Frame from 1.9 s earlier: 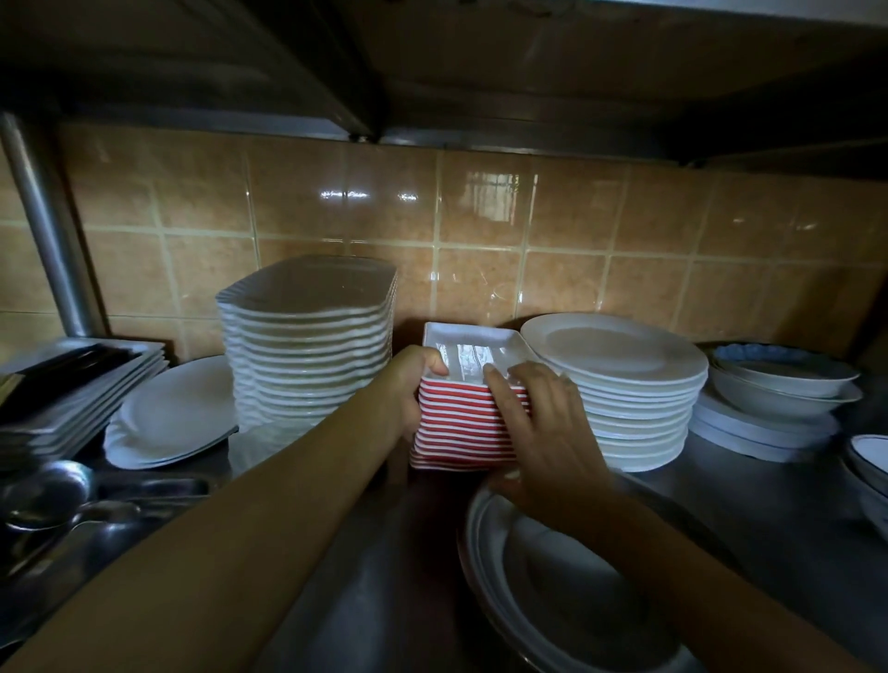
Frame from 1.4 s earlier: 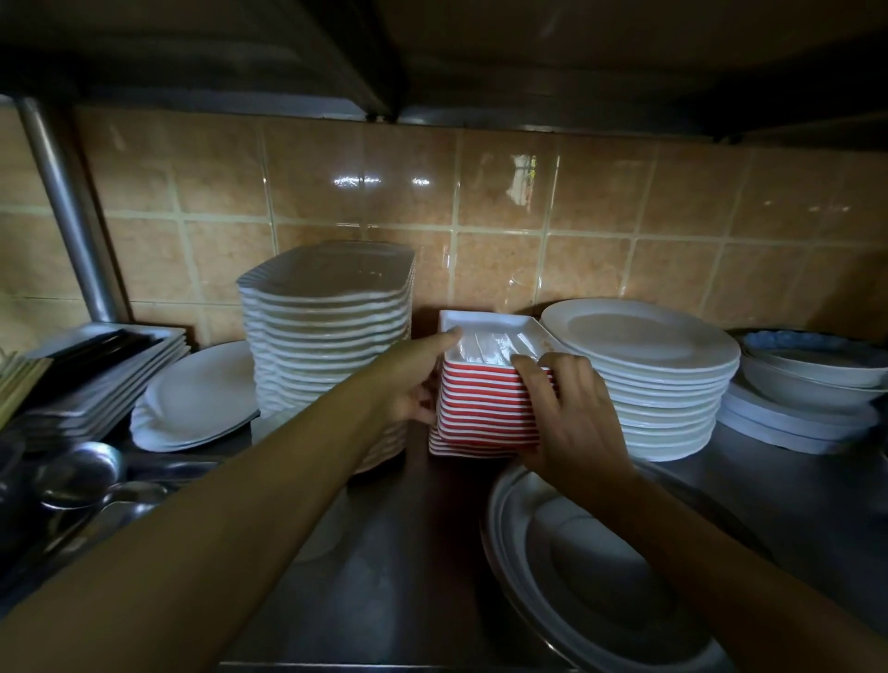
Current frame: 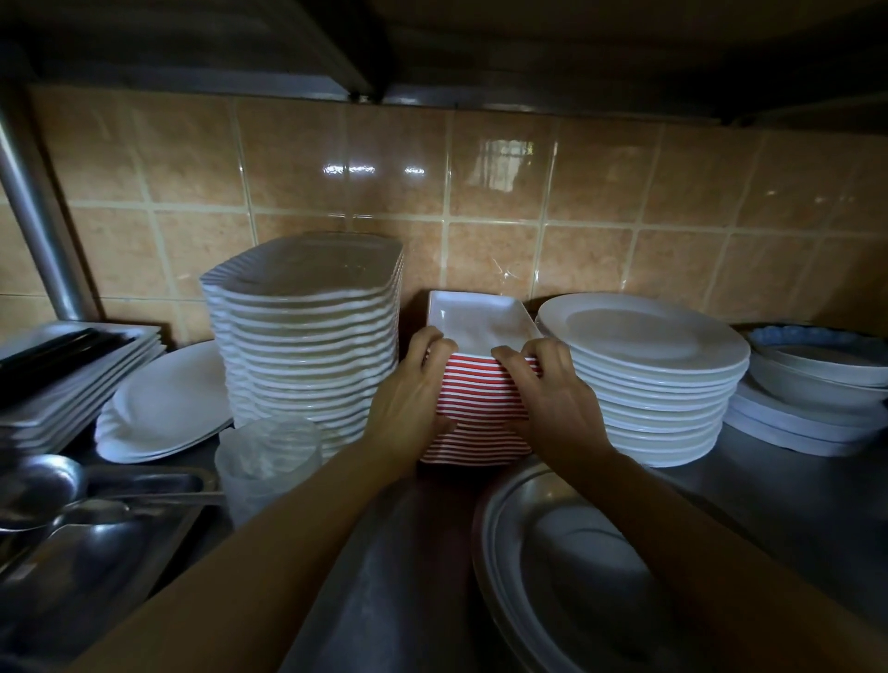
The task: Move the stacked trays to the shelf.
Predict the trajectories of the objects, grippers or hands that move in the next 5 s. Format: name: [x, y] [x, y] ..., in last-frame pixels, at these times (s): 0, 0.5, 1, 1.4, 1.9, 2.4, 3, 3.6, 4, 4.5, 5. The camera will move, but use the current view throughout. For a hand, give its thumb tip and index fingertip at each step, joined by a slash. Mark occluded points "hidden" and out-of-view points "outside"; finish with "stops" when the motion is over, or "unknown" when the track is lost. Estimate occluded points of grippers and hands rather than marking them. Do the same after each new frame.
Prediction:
stack of red-and-white rectangular trays: [479, 380] [470, 383] [460, 424] [460, 424] hidden hidden hidden hidden hidden hidden hidden
left hand: [455, 422]/[451, 344] [456, 410]/[446, 327] [398, 456]/[362, 322] [95, 594]/[6, 440] unknown
right hand: [499, 409]/[500, 342] [500, 428]/[502, 338] [447, 461]/[469, 342] [170, 572]/[178, 406] unknown

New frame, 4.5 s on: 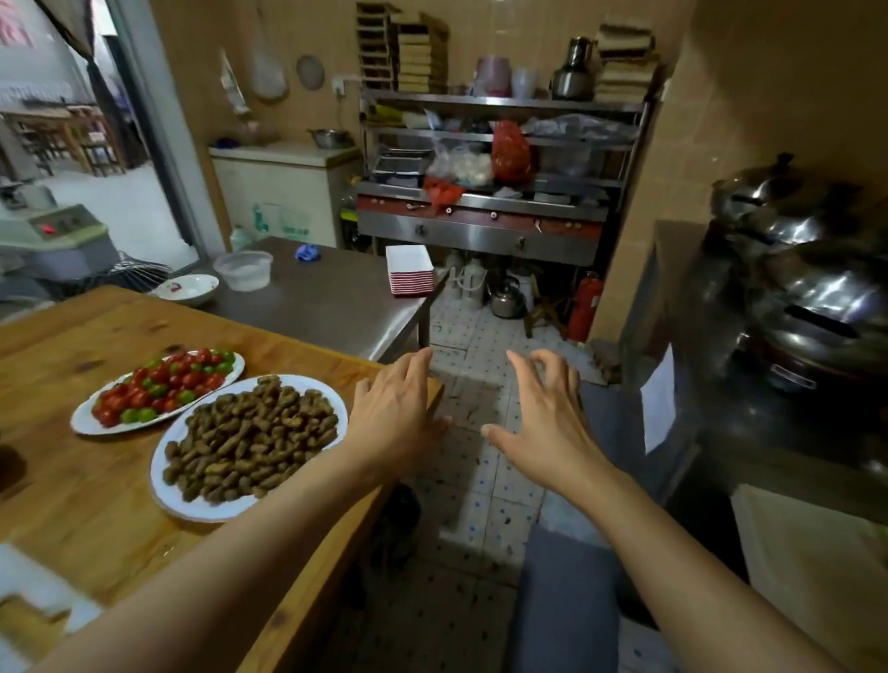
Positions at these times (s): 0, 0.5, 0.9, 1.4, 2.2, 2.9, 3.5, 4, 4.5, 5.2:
stack of red-and-white rectangular trays: [409, 271] [409, 271] [409, 271] [409, 271] [411, 269] [412, 272] [401, 242] [361, 213] [338, 239] [395, 446]
left hand: [454, 410]/[429, 336] [461, 289]/[444, 250] [441, 263]/[424, 240] [413, 254]/[394, 251] [409, 276]/[397, 275] [408, 275]/[396, 266] [398, 254]/[378, 234] [363, 225]/[335, 206] [358, 256]/[319, 238] [455, 465]/[415, 508]
right hand: [477, 420]/[510, 342] [471, 292]/[489, 245] [450, 260]/[460, 226] [432, 255]/[438, 236] [429, 272]/[426, 264] [422, 269]/[417, 262] [415, 242]/[409, 228] [379, 216]/[371, 198] [359, 240]/[327, 219] [391, 431]/[314, 420]

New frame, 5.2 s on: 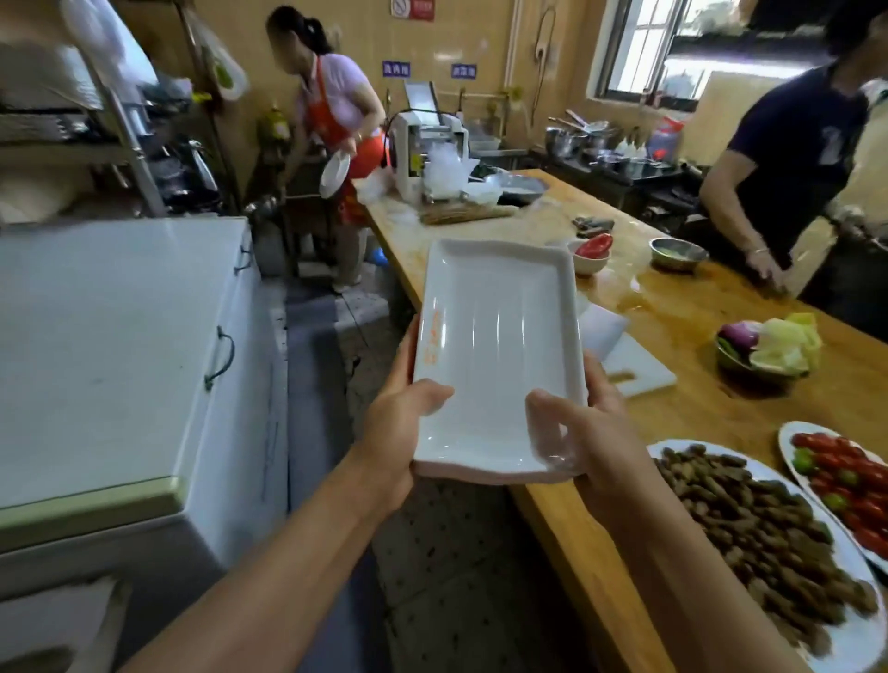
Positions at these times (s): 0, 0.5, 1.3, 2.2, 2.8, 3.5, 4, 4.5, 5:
stack of red-and-white rectangular trays: [499, 361] [332, 280] [298, 185] [269, 127] [247, 108] [212, 89] [183, 72] [141, 55] [112, 51]
left hand: [456, 389]/[441, 317] [300, 305]/[289, 255] [278, 198]/[260, 171] [256, 137]/[246, 119] [240, 114]/[230, 99] [205, 96]/[193, 81] [178, 80]/[162, 65] [136, 59]/[119, 43] [107, 51]/[100, 48]
right hand: [528, 392]/[557, 335] [357, 307]/[372, 257] [316, 201]/[321, 171] [281, 137]/[284, 119] [258, 117]/[257, 100] [221, 97]/[214, 84] [193, 79]/[180, 67] [148, 59]/[136, 51] [115, 50]/[102, 49]

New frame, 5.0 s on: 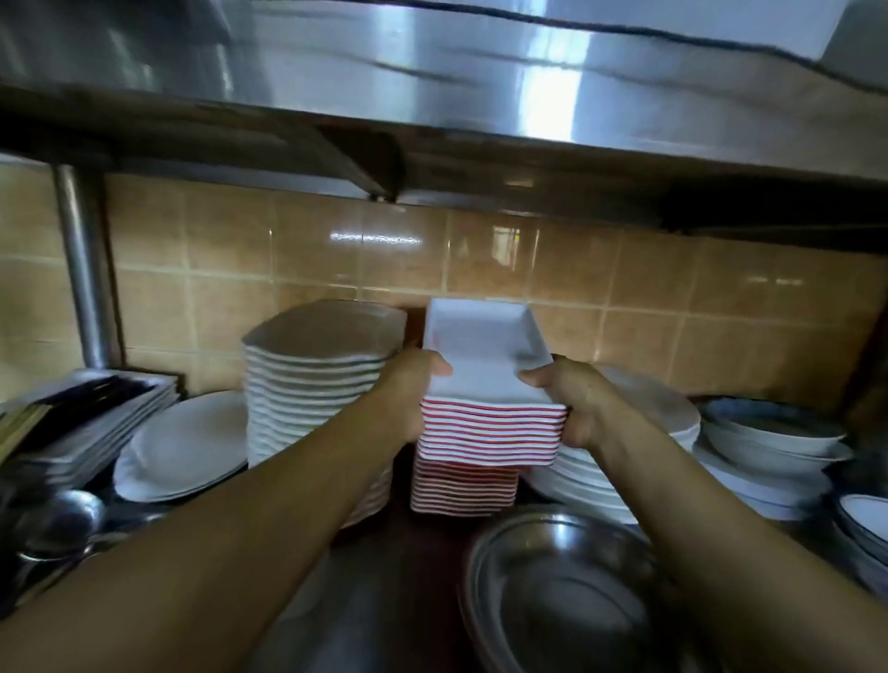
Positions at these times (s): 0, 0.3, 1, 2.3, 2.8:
left hand: [443, 376]/[460, 362] [449, 377]/[461, 374] [458, 363]/[460, 379] [440, 407]/[455, 347] [451, 450]/[447, 342]
right hand: [521, 381]/[513, 366] [527, 377]/[513, 368] [510, 455]/[502, 364] [507, 404]/[482, 336] [506, 465]/[509, 363]

